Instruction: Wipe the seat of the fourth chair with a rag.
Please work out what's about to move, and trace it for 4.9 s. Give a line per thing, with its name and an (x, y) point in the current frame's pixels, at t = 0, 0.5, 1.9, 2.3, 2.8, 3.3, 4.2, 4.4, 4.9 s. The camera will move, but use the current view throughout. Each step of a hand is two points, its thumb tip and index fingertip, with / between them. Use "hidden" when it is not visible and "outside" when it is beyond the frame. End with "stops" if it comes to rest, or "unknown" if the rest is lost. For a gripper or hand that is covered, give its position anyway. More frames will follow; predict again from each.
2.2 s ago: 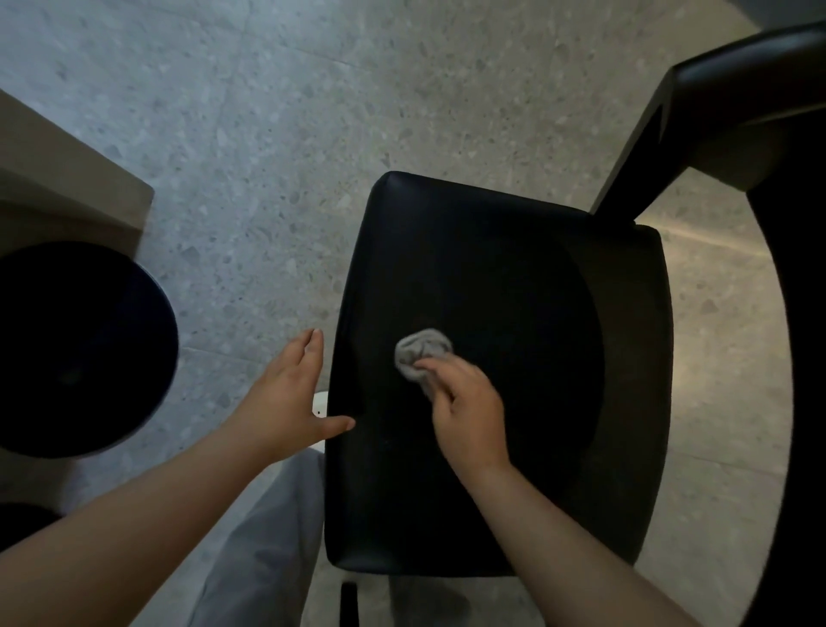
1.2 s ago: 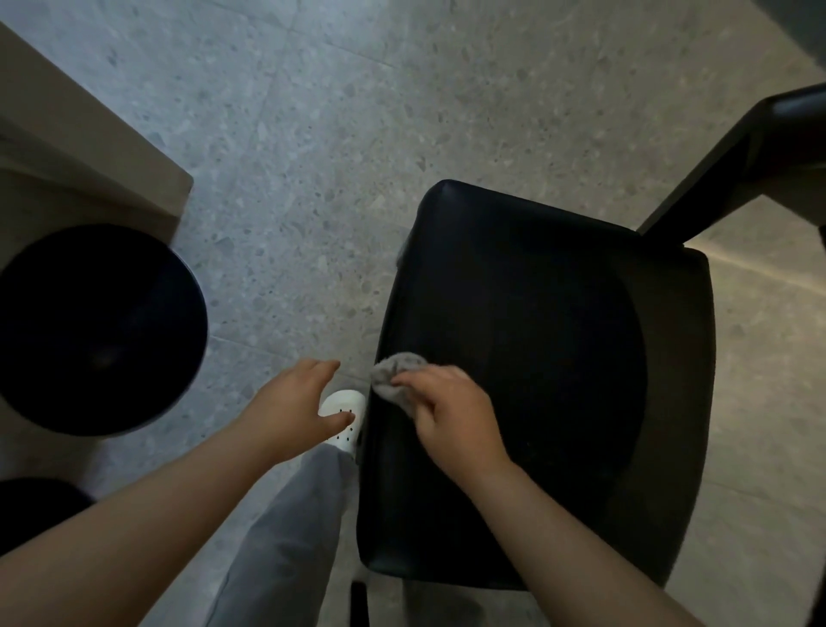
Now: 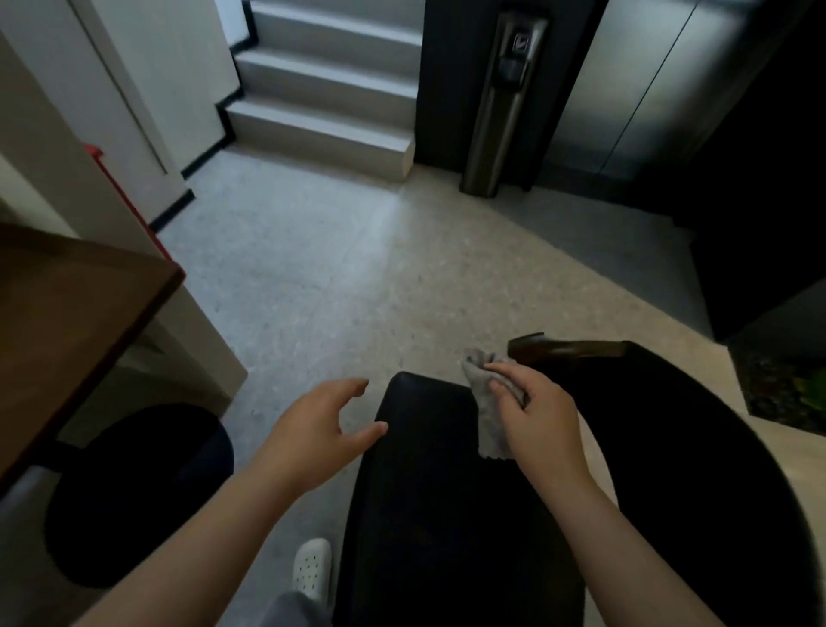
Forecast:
gray rag: (492, 401) (608, 504) (401, 323) (430, 302) (480, 396) (478, 451) (452, 515) (463, 524) outside
left hand: (385, 417)/(367, 366) (373, 473)/(345, 398) (270, 265)/(279, 240) (346, 232)/(362, 222) (483, 285)/(513, 285) (513, 380)/(543, 396) (480, 486)/(511, 503) (492, 491)/(522, 506) (520, 536)/(538, 537)
right hand: (492, 379)/(484, 360) (596, 452)/(602, 437) (403, 302)/(404, 294) (437, 287)/(445, 284) (500, 390)/(513, 390) (495, 461)/(509, 463) (458, 524)/(470, 520) (472, 537)/(483, 526) outside

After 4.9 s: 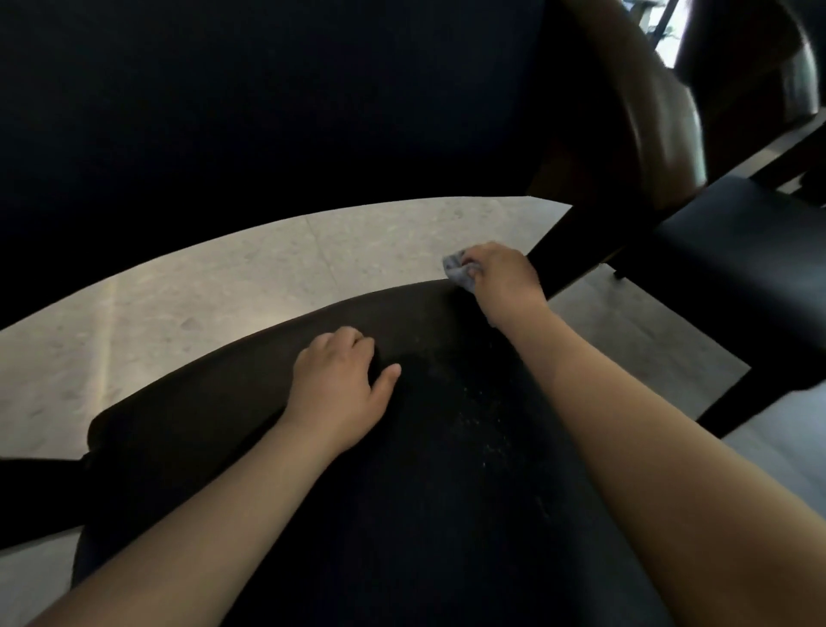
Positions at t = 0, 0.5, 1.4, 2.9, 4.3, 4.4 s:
gray rag: (461, 269) (475, 334) (400, 285) (492, 412) (562, 368) (569, 390)
left hand: (398, 360)/(372, 348) (392, 359)/(375, 339) (380, 365)/(371, 332) (362, 401)/(346, 360) (458, 481)/(413, 378) (459, 481)/(413, 379)
right hand: (472, 264)/(468, 271) (472, 327)/(459, 320) (401, 278)/(387, 274) (486, 396)/(469, 396) (563, 362)/(548, 350) (571, 392)/(554, 381)

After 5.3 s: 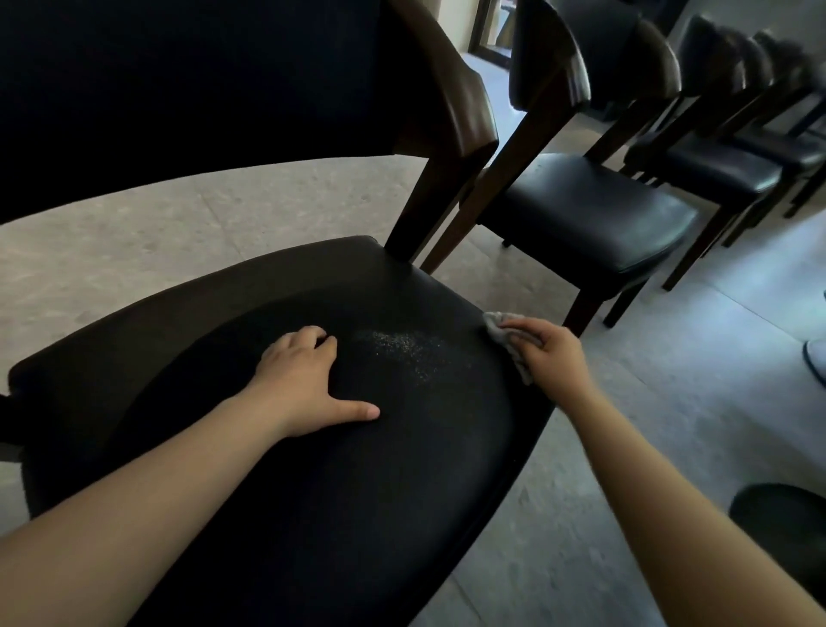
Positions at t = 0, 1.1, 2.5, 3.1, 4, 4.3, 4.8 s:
gray rag: (510, 341) (531, 425) (506, 448) (425, 365) (470, 360) (400, 287) (433, 340)
left hand: (381, 408)/(334, 332) (377, 407)/(334, 334) (377, 410)/(334, 333) (376, 407)/(334, 332) (377, 403)/(336, 330) (344, 404)/(319, 338) (319, 411)/(310, 353)
right hand: (515, 333)/(499, 322) (527, 426)/(514, 408) (491, 426)/(469, 421) (433, 367)/(406, 354) (479, 360)/(448, 341) (400, 281)/(388, 263) (433, 334)/(407, 316)

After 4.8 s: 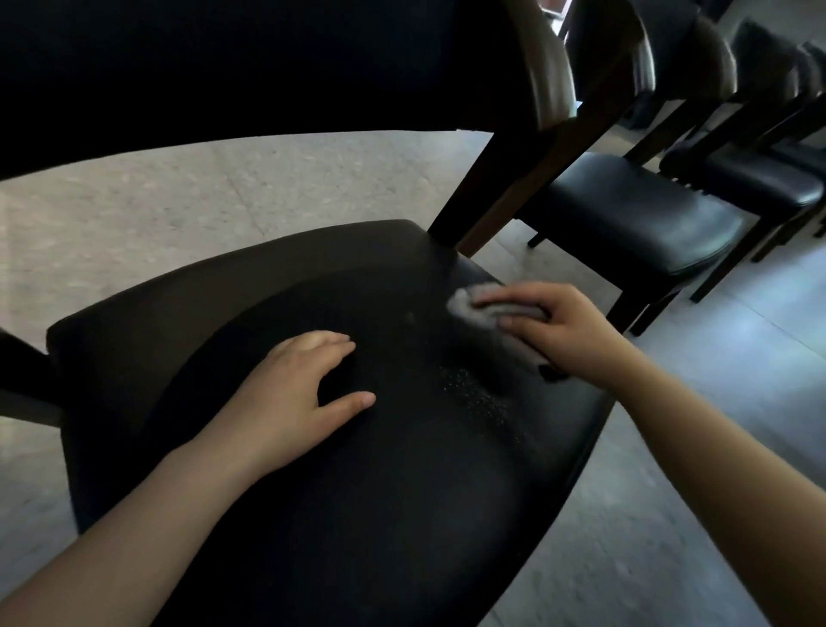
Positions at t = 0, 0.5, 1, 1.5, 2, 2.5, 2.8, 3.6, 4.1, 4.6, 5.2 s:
gray rag: (499, 326) (438, 371) (376, 299) (439, 402) (475, 378) (587, 428) (531, 435) (513, 471) (546, 470) (535, 466) (475, 560)
left hand: (377, 392)/(363, 331) (350, 379)/(337, 325) (316, 346)/(303, 309) (325, 353)/(314, 315) (346, 360)/(338, 322) (416, 388)/(411, 341) (443, 404)/(441, 352) (450, 429)/(443, 371) (449, 433)/(442, 374) (448, 513)/(444, 425) (398, 526)/(391, 461)
right hand: (497, 320)/(474, 297) (441, 367)/(411, 361) (375, 279)/(361, 263) (431, 388)/(411, 368) (464, 412)/(453, 387) (571, 463)/(573, 429) (521, 476)/(522, 435) (518, 513)/(520, 467) (522, 509)/(529, 464) (533, 500)/(525, 469) (470, 607)/(477, 554)

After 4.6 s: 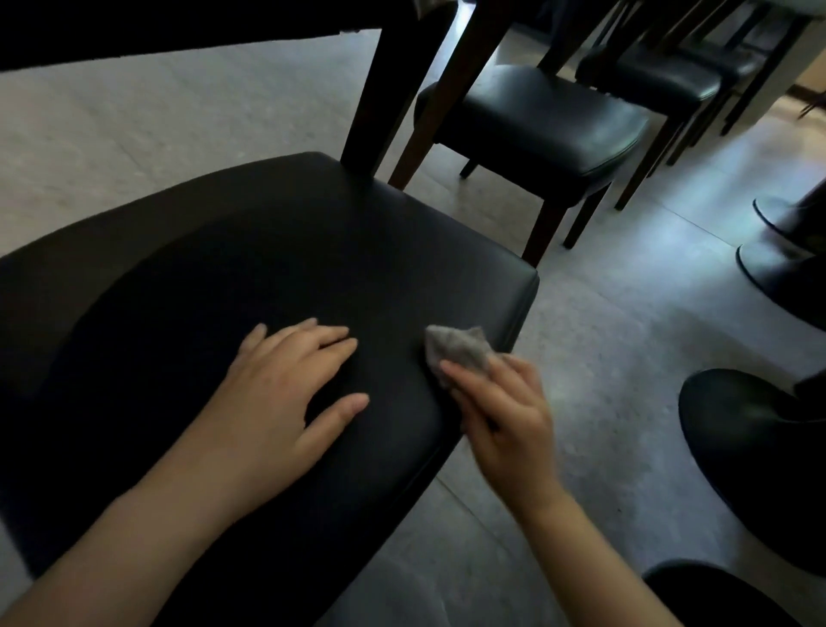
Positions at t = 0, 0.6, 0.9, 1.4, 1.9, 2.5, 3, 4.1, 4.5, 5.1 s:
gray rag: (458, 354) (406, 438) (479, 367) (294, 314) (283, 526) (442, 552) (440, 452) (506, 452) (676, 622) hidden
left hand: (363, 394)/(365, 331) (326, 422)/(321, 376) (329, 422)/(322, 371) (125, 486)/(158, 431) (119, 551)/(155, 457) (128, 615)/(157, 480) (132, 609)/(159, 481) (311, 522)/(276, 438) (315, 600)/(309, 460) unknown
right hand: (460, 384)/(449, 358) (406, 477)/(406, 433) (478, 383)/(490, 349) (290, 332)/(287, 309) (274, 577)/(276, 526) (431, 558)/(457, 512) (438, 459)/(450, 420) (504, 448)/(515, 413) (677, 592)/(713, 527) unknown

